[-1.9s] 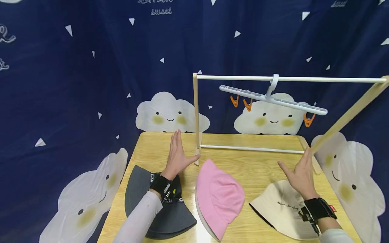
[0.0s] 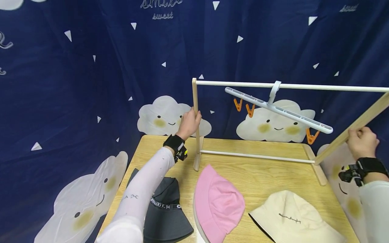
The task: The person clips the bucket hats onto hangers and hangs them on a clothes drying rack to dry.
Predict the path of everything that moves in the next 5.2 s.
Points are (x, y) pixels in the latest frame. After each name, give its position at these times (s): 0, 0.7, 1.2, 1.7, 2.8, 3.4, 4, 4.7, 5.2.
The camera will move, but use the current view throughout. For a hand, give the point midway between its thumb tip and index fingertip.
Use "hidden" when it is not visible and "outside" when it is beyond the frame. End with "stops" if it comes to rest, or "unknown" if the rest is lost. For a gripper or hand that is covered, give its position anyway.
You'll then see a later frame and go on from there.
wooden drying rack with white rods: (298, 86) (283, 87) (266, 86) (250, 86) (231, 85) stops
pale blue hanger with orange clips: (270, 107) (270, 107) (270, 107) (270, 107) (270, 107) (270, 107) (270, 107) (270, 107) (211, 106)
left hand: (199, 110) (192, 115) (180, 116) (170, 116) (159, 116) (158, 118) (146, 138) (139, 171) (135, 185)
right hand: (355, 128) (344, 127) (328, 125) (313, 123) (299, 123) (296, 125) (276, 137) (251, 132) (248, 127)

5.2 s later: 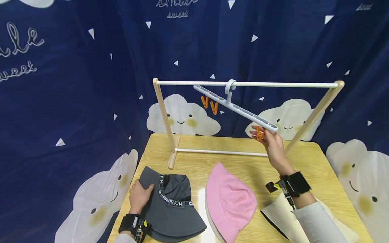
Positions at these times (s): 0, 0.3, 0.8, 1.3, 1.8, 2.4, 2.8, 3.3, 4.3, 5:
pale blue hanger with orange clips: (229, 105) (227, 105) (224, 104) (224, 104) (223, 104) stops
dark gray bucket hat: (169, 205) (169, 204) (171, 202) (172, 198) (175, 188) (183, 171) (200, 165) (224, 166) (252, 180) (256, 174)
left hand: (146, 183) (145, 186) (148, 187) (151, 176) (157, 165) (169, 151) (186, 144) (205, 142) (238, 153) (244, 153)
right hand: (262, 126) (257, 128) (253, 132) (257, 132) (263, 128) (261, 127) (260, 128) (260, 128) (257, 128) (257, 128)

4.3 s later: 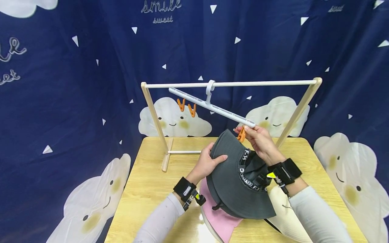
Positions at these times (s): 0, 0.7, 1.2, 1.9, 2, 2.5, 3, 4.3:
pale blue hanger with orange clips: (208, 105) (208, 105) (208, 104) (219, 101) (220, 101) (218, 99) stops
dark gray bucket hat: (240, 177) (247, 172) (249, 164) (258, 167) (258, 167) (256, 169) (261, 164) (261, 164)
pink bucket hat: (220, 219) (220, 219) (220, 219) (220, 219) (220, 219) (220, 219) (220, 219) (218, 200)
left hand: (226, 152) (233, 151) (240, 147) (245, 146) (245, 147) (237, 143) (213, 117) (207, 96)
right hand: (243, 126) (243, 126) (243, 125) (252, 127) (252, 126) (253, 129) (243, 145) (216, 176)

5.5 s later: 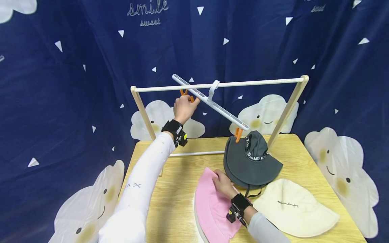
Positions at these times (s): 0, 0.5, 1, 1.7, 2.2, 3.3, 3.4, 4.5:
pale blue hanger with orange clips: (210, 102) (211, 105) (211, 106) (210, 107) (212, 108) (213, 109) stops
pink bucket hat: (215, 206) (210, 202) (205, 198) (209, 179) (211, 169) (209, 153) (209, 152) (209, 144)
left hand: (197, 102) (199, 108) (199, 111) (199, 112) (201, 115) (202, 117) stops
right hand: (215, 176) (214, 172) (210, 167) (210, 150) (207, 141) (205, 131) (205, 131) (205, 125)

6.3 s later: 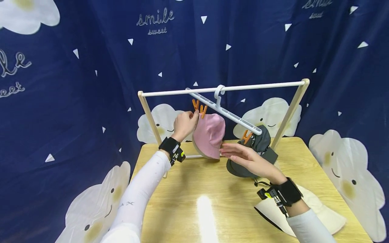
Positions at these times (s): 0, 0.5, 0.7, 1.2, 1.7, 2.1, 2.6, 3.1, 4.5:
cream bucket hat: (310, 209) (310, 209) (310, 209) (310, 209) (310, 209) (301, 199) (296, 194) (299, 190) (316, 202)
left hand: (198, 116) (197, 108) (197, 104) (199, 102) (200, 101) (202, 100) (202, 102) (200, 102) (196, 112)
right hand: (229, 151) (279, 158) (290, 166) (316, 185) (328, 202) (339, 212) (324, 217) (327, 200) (312, 188)

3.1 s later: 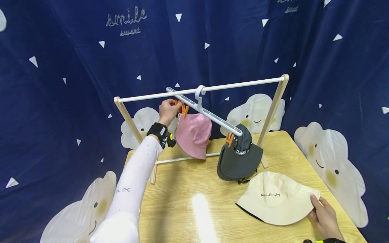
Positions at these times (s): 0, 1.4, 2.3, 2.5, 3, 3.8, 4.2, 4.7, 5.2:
cream bucket hat: (277, 198) outside (228, 228) (222, 222) (208, 214) (190, 198) (181, 196) (170, 186) (163, 174)
left hand: (182, 103) (179, 115) (178, 120) (177, 121) (174, 122) (175, 125) stops
right hand: (313, 192) (297, 184) (264, 183) (255, 181) (238, 179) (209, 172) (193, 170) (183, 163) (175, 153)

